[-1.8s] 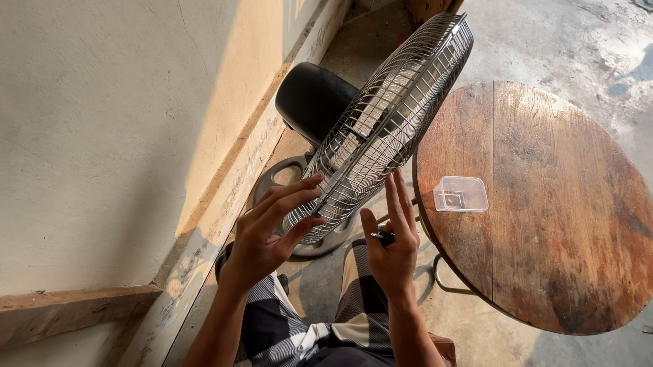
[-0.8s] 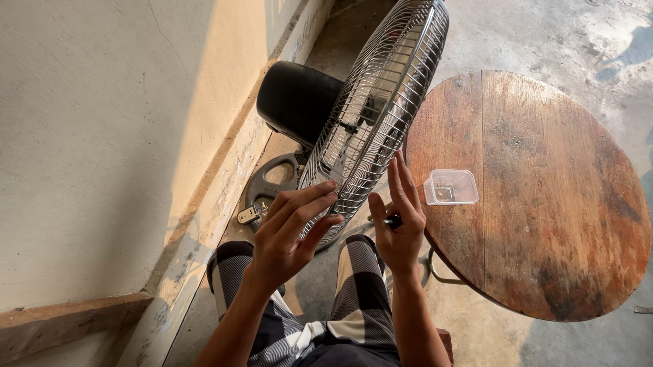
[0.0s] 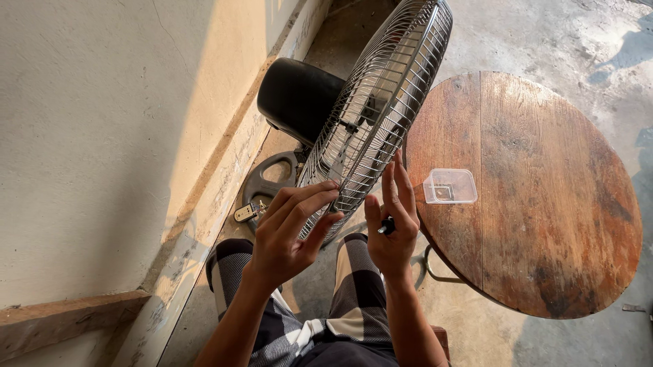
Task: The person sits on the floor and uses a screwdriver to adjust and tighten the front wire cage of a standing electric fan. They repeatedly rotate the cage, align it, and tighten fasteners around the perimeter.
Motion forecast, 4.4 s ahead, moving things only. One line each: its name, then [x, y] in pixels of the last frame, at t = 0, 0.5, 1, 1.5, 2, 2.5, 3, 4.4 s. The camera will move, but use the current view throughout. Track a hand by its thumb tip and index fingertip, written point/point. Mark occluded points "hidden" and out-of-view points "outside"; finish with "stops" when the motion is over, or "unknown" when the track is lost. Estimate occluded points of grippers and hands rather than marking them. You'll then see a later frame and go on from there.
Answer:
standing electric fan with wire cage: [369, 115] [368, 117] [366, 120] [365, 121] [365, 120] [356, 124] [357, 130] [357, 131]
small black-handled screwdriver: [386, 226] [385, 226] [385, 225] [384, 226] [381, 224] [374, 232] [374, 233] [359, 243]
left hand: [342, 218]/[334, 195] [341, 219]/[328, 190] [339, 215]/[328, 188] [336, 215]/[327, 188] [332, 210]/[317, 194] [313, 207]/[302, 198] [311, 221]/[302, 203] [320, 231]/[283, 199]
right hand: [368, 197]/[387, 167] [369, 195]/[387, 166] [370, 194]/[388, 165] [367, 195]/[383, 167] [365, 196]/[383, 166] [354, 203]/[370, 174] [350, 207]/[368, 177] [341, 219]/[357, 193]

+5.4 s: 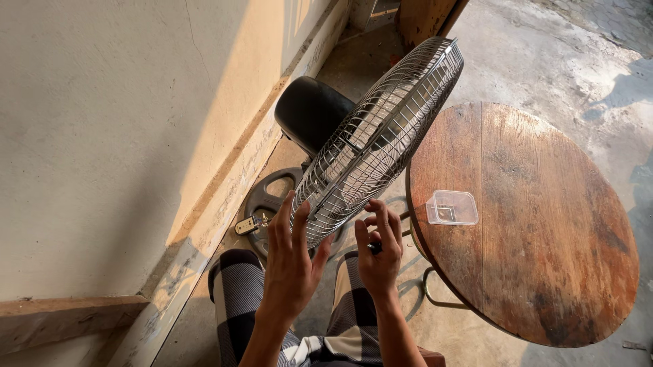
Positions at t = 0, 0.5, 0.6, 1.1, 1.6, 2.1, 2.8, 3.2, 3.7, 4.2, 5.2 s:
standing electric fan with wire cage: [371, 138] [370, 139] [370, 136] [373, 133] [381, 135] [377, 135] [367, 140] [345, 145] [343, 137] stops
small black-handled screwdriver: [373, 247] [364, 260] [362, 260] [360, 270] [350, 284] [367, 267] [391, 243] [421, 219] [445, 176] [456, 165] [462, 170]
left hand: [332, 241]/[305, 203] [317, 253]/[283, 215] [317, 254]/[283, 216] [323, 256]/[300, 218] [313, 253]/[295, 219] [330, 242]/[312, 221] [318, 201]/[293, 171] [254, 182]/[236, 144] [311, 170]/[298, 99] [295, 154]/[268, 91] [287, 153]/[264, 103]
right hand: [361, 222]/[372, 198] [349, 239]/[367, 210] [347, 241]/[365, 211] [344, 252]/[365, 219] [334, 266]/[350, 231] [349, 250]/[352, 227] [376, 224]/[380, 203] [407, 197]/[415, 178] [417, 160]/[470, 113] [430, 144]/[471, 99] [435, 147]/[470, 104]

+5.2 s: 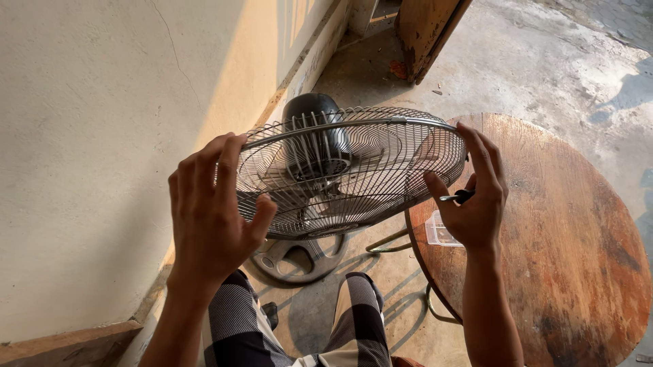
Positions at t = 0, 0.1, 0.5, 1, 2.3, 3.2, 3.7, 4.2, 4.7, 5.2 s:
standing electric fan with wire cage: [324, 170] [322, 169] [313, 172] [316, 175] [316, 177] [317, 181] [325, 175] [319, 171] [310, 159] [295, 159]
small black-handled screwdriver: [456, 197] [453, 200] [432, 207] [450, 182] [412, 196] [407, 201] [398, 219] [435, 223] [435, 260] [415, 297]
left hand: [266, 190]/[238, 141] [261, 190]/[231, 137] [280, 195]/[263, 130] [294, 189]/[277, 133] [284, 187]/[272, 132] [290, 194]/[265, 134] [272, 190]/[242, 138] [266, 178]/[283, 143] [395, 213]/[403, 176] [368, 220]/[369, 191]
right hand: [427, 172]/[463, 128] [423, 174]/[457, 127] [403, 178]/[422, 130] [421, 146]/[424, 129] [395, 160]/[392, 135] [398, 164]/[397, 137] [386, 185]/[413, 156] [404, 202]/[458, 160] [406, 231]/[447, 196] [387, 265]/[410, 230]

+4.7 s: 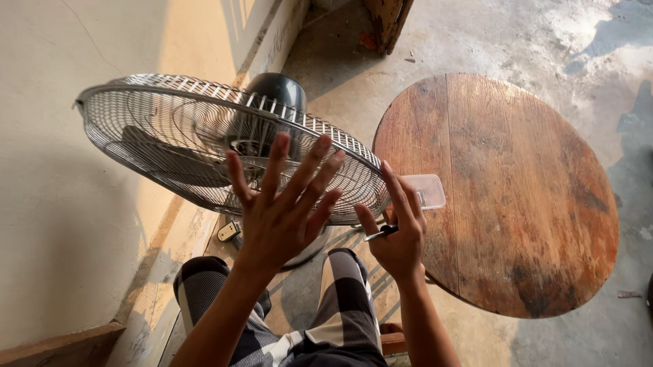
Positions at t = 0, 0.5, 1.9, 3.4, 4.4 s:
standing electric fan with wire cage: [245, 145] [228, 147] [213, 162] [213, 168] [248, 163]
small black-handled screwdriver: [383, 231] [367, 270] [326, 291] [319, 277] [330, 281]
left hand: [337, 189]/[336, 152] [308, 199]/[301, 170] [260, 260]/[242, 251] [265, 259]/[257, 247] [274, 265]/[257, 247]
right hand: [355, 207]/[387, 168] [341, 242]/[356, 205] [300, 268]/[297, 252] [289, 257]/[294, 242] [312, 266]/[321, 238]

